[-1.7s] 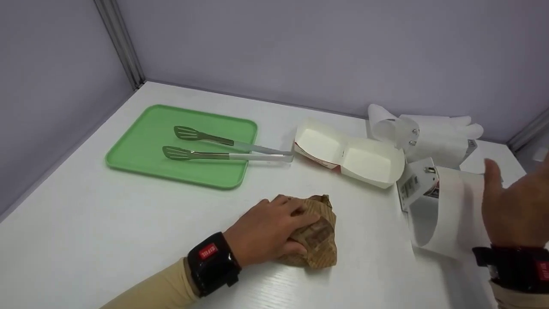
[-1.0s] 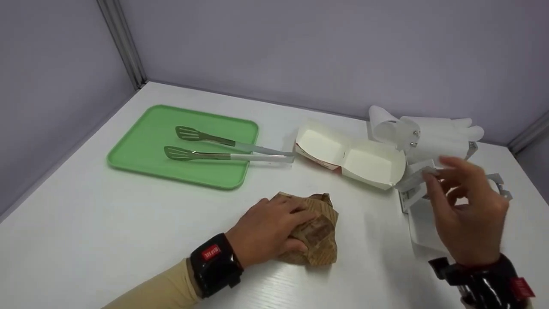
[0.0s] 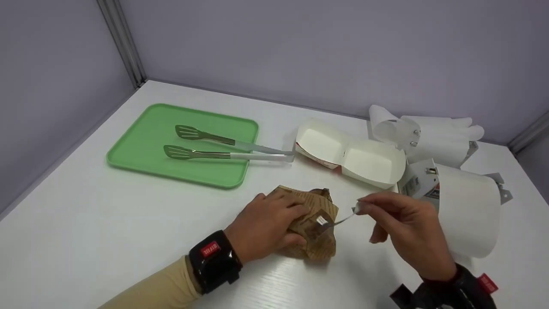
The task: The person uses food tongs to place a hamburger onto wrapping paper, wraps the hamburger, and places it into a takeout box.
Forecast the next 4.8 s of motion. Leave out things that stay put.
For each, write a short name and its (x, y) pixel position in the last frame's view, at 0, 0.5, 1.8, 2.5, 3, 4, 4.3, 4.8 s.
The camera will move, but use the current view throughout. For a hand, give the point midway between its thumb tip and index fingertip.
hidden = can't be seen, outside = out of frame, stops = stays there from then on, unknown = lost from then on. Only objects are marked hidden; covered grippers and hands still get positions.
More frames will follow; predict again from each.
black and white sticker label: (337, 221) (338, 201) (329, 211) (324, 213) stops
right hand: (362, 204) (360, 200) (344, 212) (339, 220) (337, 224) (333, 225) (330, 217) (327, 220)

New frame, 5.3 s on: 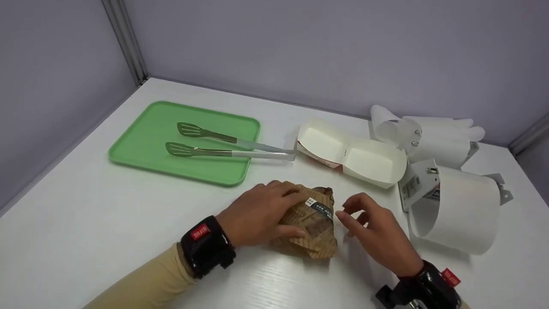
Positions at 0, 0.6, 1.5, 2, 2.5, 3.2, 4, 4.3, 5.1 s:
hamburger wrapped in brown paper: (306, 222) (306, 222) (305, 220) (301, 218) (298, 216) (295, 221) (296, 221) (301, 214) (351, 197)
white clamshell takeout box: (350, 157) (350, 157) (352, 165) (349, 178) (354, 185) stops
black and white sticker label: (320, 208) (320, 208) (319, 208) (317, 207) (314, 205) (310, 205) (309, 205) (314, 197) (363, 178)
left hand: (308, 212) (306, 216) (301, 220) (295, 217) (289, 206) (287, 211) (294, 212) (300, 205) (344, 185)
right hand: (339, 211) (363, 186) (354, 199) (341, 222) (329, 216) (307, 218) (304, 218) (311, 212) (360, 191)

